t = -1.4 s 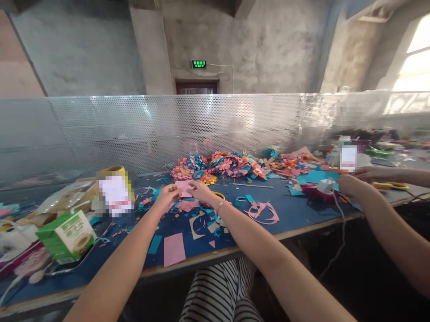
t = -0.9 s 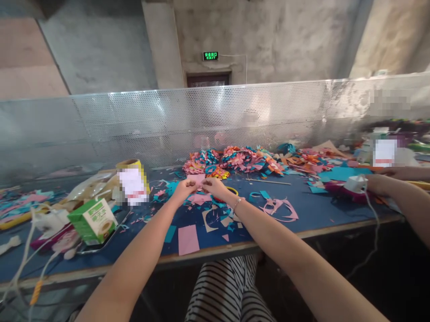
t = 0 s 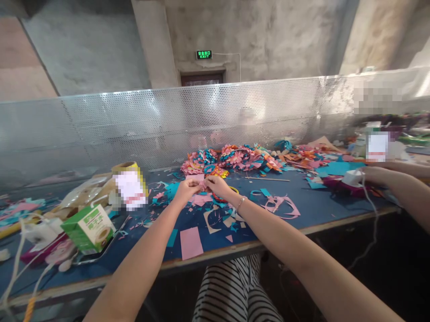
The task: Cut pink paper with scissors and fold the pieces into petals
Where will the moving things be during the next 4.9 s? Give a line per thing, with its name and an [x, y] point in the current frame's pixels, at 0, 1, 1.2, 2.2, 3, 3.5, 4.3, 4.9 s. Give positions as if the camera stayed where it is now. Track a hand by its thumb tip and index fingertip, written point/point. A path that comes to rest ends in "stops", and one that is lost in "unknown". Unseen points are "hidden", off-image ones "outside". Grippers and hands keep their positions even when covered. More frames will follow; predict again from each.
left hand: [205, 186]/[201, 185] [202, 183]/[200, 183] [203, 183]/[199, 183] [202, 183]/[198, 183] [200, 178]/[199, 178] [199, 178]/[199, 178] [200, 181]/[200, 181] [202, 180]/[201, 181]
right hand: [204, 182]/[206, 187] [202, 183]/[205, 186] [201, 184]/[205, 186] [206, 183]/[198, 181] [205, 181]/[200, 181] [204, 180]/[200, 181] [203, 182]/[199, 184] [205, 182]/[201, 184]

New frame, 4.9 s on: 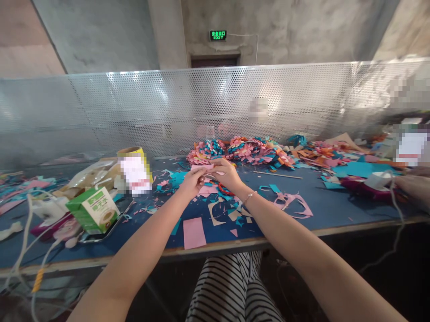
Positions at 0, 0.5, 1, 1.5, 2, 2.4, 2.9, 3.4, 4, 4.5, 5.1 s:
left hand: [208, 169]/[206, 170] [208, 169]/[208, 170] [209, 173]/[210, 173] [209, 174]/[209, 173] [209, 171]/[209, 171] [210, 171]/[208, 171] [208, 170]/[208, 169] [207, 169]/[207, 169] [207, 170]/[208, 169] [210, 170]/[209, 169] [200, 169]/[199, 166]
right hand: [211, 172]/[207, 173] [210, 172]/[208, 171] [211, 173]/[210, 175] [211, 176]/[209, 177] [211, 174]/[210, 174] [211, 173]/[210, 174] [209, 170]/[214, 166] [209, 171]/[211, 167] [210, 170]/[212, 168] [209, 170]/[213, 166] [209, 174]/[206, 173]

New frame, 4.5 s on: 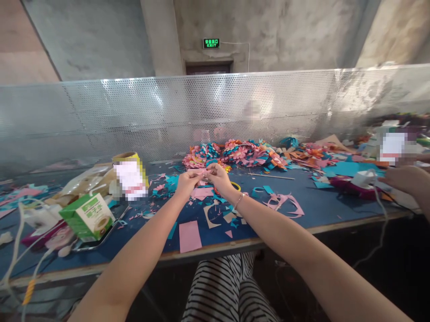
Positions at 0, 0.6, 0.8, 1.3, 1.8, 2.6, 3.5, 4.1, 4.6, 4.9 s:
left hand: [205, 174]/[204, 173] [195, 173]/[194, 170] [186, 176]/[189, 174] [186, 185]/[192, 182] [201, 176]/[199, 175] [191, 166]/[193, 166] [201, 175]/[201, 174] stops
right hand: [204, 174]/[208, 170] [205, 178]/[202, 177] unknown

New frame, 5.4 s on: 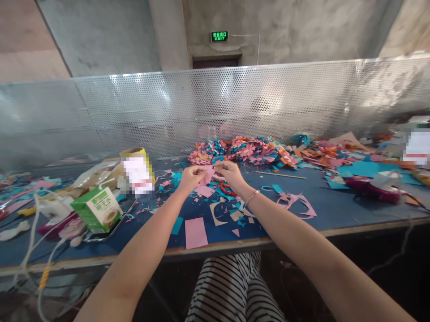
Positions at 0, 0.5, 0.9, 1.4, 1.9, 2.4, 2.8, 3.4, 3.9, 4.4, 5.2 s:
pink paper sheet: [208, 174] [207, 174] [207, 175] [206, 176] [207, 173] [208, 174] [210, 174] [209, 175] [214, 182] [217, 181] [209, 178]
left hand: [206, 173]/[208, 170] [207, 174]/[208, 173] [207, 173]/[207, 173] [207, 171]/[207, 172] [205, 170]/[206, 169] [207, 170]/[206, 169] [209, 176]/[206, 168] [207, 169]/[205, 171] [214, 185]/[216, 179] [219, 182]/[219, 181] [210, 177]/[203, 184]
right hand: [214, 168]/[214, 166] [212, 169]/[216, 173] [210, 170]/[214, 174] [207, 174]/[215, 178] [207, 178]/[210, 181] [209, 173]/[212, 176] [213, 170]/[213, 171] [216, 169]/[215, 162] [216, 177]/[213, 175] [238, 149]/[222, 151] [237, 150]/[227, 153]

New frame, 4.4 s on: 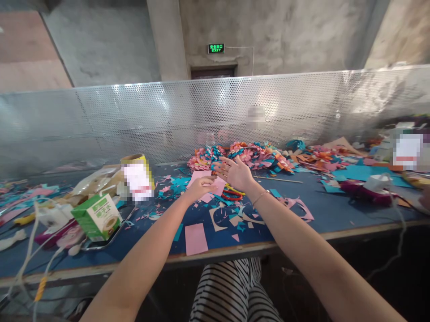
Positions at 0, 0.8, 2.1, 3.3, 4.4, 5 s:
pink paper sheet: [216, 186] [208, 184] [192, 172] [187, 164] [192, 167] [193, 166]
red-handled scissors: [227, 192] [227, 192] [222, 178] [213, 180] stops
left hand: [219, 187]/[219, 186] [210, 183]/[203, 189] [192, 172]/[192, 174] [192, 166]/[187, 169] [200, 168]/[197, 172] [202, 168]/[198, 171]
right hand: [236, 155]/[221, 157] [235, 155]/[225, 159] [222, 183]/[225, 185] [207, 182]/[211, 183] stops

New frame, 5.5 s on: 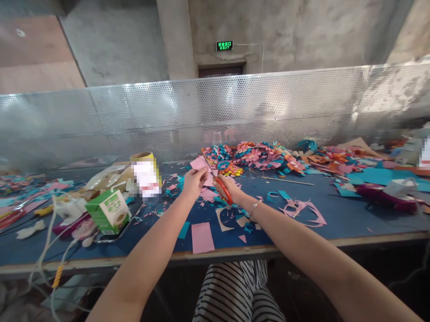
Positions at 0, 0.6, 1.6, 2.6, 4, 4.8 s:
right hand: [211, 184]/[216, 185] [218, 178]/[223, 179] [217, 185]/[222, 185] stops

